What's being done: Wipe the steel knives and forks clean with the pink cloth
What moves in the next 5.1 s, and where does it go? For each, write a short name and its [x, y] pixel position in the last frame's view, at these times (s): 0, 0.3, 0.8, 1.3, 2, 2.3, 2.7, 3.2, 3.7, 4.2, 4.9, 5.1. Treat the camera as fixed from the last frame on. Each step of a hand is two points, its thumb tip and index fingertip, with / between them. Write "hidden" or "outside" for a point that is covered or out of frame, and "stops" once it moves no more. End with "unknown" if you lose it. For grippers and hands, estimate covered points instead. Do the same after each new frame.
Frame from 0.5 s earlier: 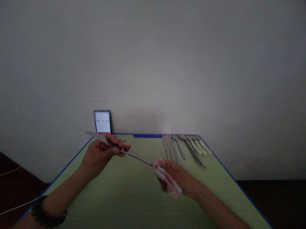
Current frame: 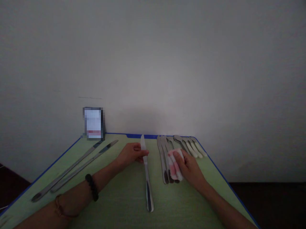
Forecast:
pink and white cloth: [175, 165] [175, 169] [172, 173] [171, 173] [135, 156] [139, 157] [138, 159] [129, 153] [128, 152] [131, 152] [126, 161] [131, 157]
steel table knife: [146, 170] [153, 162] [156, 157] [159, 156] [153, 156] stops
steel table knife: [85, 165] [85, 165] [85, 165] [85, 165] [106, 159] [102, 166] [114, 166] [137, 160] [121, 151] [109, 149] [128, 155] [130, 155]
left hand: [149, 151]/[147, 153] [154, 143]/[149, 147] [157, 161]/[156, 147] [158, 157]/[156, 144] [99, 174]/[108, 160] [85, 175]/[102, 164] [118, 165]/[117, 173] [127, 173]/[130, 174] [120, 157]/[122, 166] [110, 154]/[114, 159] [125, 165]/[126, 166] [124, 169]/[128, 163]
right hand: [175, 152]/[170, 156] [174, 161]/[170, 162] [170, 163]/[166, 164] [169, 163]/[165, 161] [141, 142]/[135, 147] [142, 142]/[143, 142] [137, 151]/[142, 141] [139, 142]/[133, 149] [136, 148]/[130, 147] [139, 146]/[132, 146] [130, 154]/[127, 153] [136, 148]/[133, 148]

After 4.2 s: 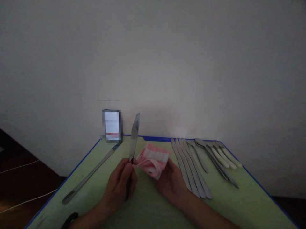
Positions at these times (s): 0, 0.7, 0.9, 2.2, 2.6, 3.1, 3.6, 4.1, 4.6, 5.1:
pink and white cloth: [153, 160] [150, 170] [154, 165] [178, 139] [151, 171] [173, 137] [144, 153] [168, 137] [170, 143] [151, 156]
steel table knife: [131, 156] [151, 164] [153, 164] [169, 157] [157, 159] [162, 152] [151, 145] [162, 151] [166, 149] [157, 145]
left hand: [132, 161]/[136, 166] [147, 174]/[148, 174] [147, 178]/[150, 171] [154, 189]/[158, 200] [155, 189]/[151, 201] [145, 163]/[136, 187] [145, 165]/[141, 182] [148, 174]/[150, 181] [148, 176]/[158, 185] [149, 176]/[148, 187]
right hand: [162, 152]/[154, 153] [153, 162]/[149, 160] [159, 156]/[155, 155] [182, 130]/[175, 131] [153, 160]/[148, 164] [181, 121]/[171, 125] [147, 139]/[139, 148] [174, 124]/[163, 135] [177, 123]/[173, 134] [158, 136]/[151, 150]

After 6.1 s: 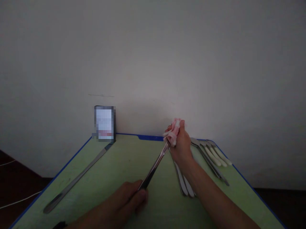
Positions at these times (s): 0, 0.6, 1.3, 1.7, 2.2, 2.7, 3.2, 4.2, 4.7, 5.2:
pink and white cloth: [173, 132] [167, 139] [154, 151] [164, 142] [167, 141] [143, 167] [176, 141] [147, 161] [155, 151] [156, 149]
steel table knife: [163, 152] [161, 153] [154, 154] [159, 157] [160, 154] [151, 152] [164, 155] [152, 153] [156, 156] [156, 159]
left hand: [147, 189]/[140, 208] [146, 187]/[139, 205] [145, 184]/[142, 200] [146, 190]/[139, 205] [142, 184]/[143, 188] [142, 177]/[141, 189] [139, 181]/[140, 180] [145, 178]/[141, 191] [146, 182]/[138, 201] [146, 197]/[146, 206]
right hand: [184, 117]/[171, 126] [175, 123]/[162, 133] [160, 135]/[149, 147] [175, 127]/[156, 139] [176, 123]/[162, 135] [148, 147]/[136, 163] [186, 121]/[178, 131] [154, 142]/[139, 157] [164, 135]/[148, 147] [162, 133]/[152, 146]

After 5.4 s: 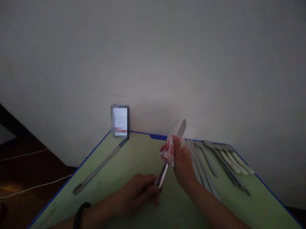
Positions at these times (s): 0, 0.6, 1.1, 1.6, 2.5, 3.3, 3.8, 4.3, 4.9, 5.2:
pink and white cloth: [169, 150] [177, 145] [163, 165] [193, 140] [168, 153] [164, 162] [198, 140] [195, 138] [169, 152] [161, 146]
steel table knife: [170, 157] [174, 161] [169, 156] [179, 161] [169, 159] [171, 153] [185, 156] [178, 153] [174, 145] [168, 135]
left hand: [159, 186]/[157, 200] [159, 194]/[152, 203] [161, 178]/[157, 188] [162, 187]/[162, 193] [159, 183]/[159, 190] [156, 179]/[158, 183] [160, 184]/[157, 197] [159, 175]/[158, 178] [148, 153]/[148, 150] [163, 93]/[171, 105]
right hand: [174, 136]/[163, 147] [184, 131]/[175, 139] [168, 144]/[162, 157] [203, 124]/[188, 133] [178, 139]/[159, 151] [172, 143]/[157, 157] [213, 122]/[192, 136] [204, 120]/[183, 140] [172, 138]/[165, 152] [161, 132]/[156, 142]

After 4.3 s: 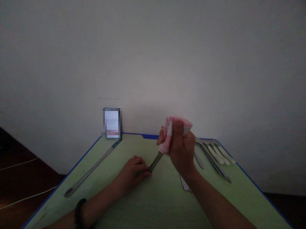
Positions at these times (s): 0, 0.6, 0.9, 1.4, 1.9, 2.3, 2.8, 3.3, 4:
pink and white cloth: [171, 132] [156, 148] [148, 144] [144, 154] [145, 147] [155, 146] [153, 154] [174, 149] [178, 148]
steel table knife: [164, 148] [160, 141] [153, 132] [144, 133] [130, 129] [126, 128] [142, 135] [122, 123] [127, 124]
left hand: [149, 172]/[149, 175] [137, 151]/[138, 149] [144, 95]/[155, 105] [145, 103]/[143, 115] [100, 89]/[104, 114] [78, 87]/[89, 116] [108, 96]/[111, 122] [75, 90]/[84, 116] [76, 91]/[78, 114]
right hand: [176, 116]/[162, 135] [157, 135]/[152, 149] [147, 130]/[144, 140] [141, 144]/[141, 153] [137, 141]/[144, 149] [146, 143]/[151, 148] [140, 149]/[150, 155] [159, 147]/[164, 151] [167, 143]/[171, 150]

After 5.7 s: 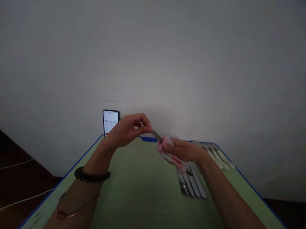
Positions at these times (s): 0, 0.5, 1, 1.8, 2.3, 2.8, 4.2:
pink and white cloth: [171, 155] [176, 141] [179, 160] [170, 167] [177, 160] [172, 161] [166, 168]
steel table knife: [170, 150] [159, 131] [164, 145] [174, 168] [150, 138] [176, 159] [130, 132]
left hand: [150, 129]/[146, 130] [138, 119]/[137, 118] [144, 128]/[141, 128] [156, 147]/[157, 148] [127, 117]/[127, 116] [152, 129]/[151, 130] [108, 100]/[101, 121]
right hand: [164, 145]/[161, 153] [165, 140]/[170, 141] [166, 155]/[167, 161] [156, 163]/[160, 165] [163, 157]/[166, 162] [162, 149]/[161, 158] [153, 157]/[157, 167]

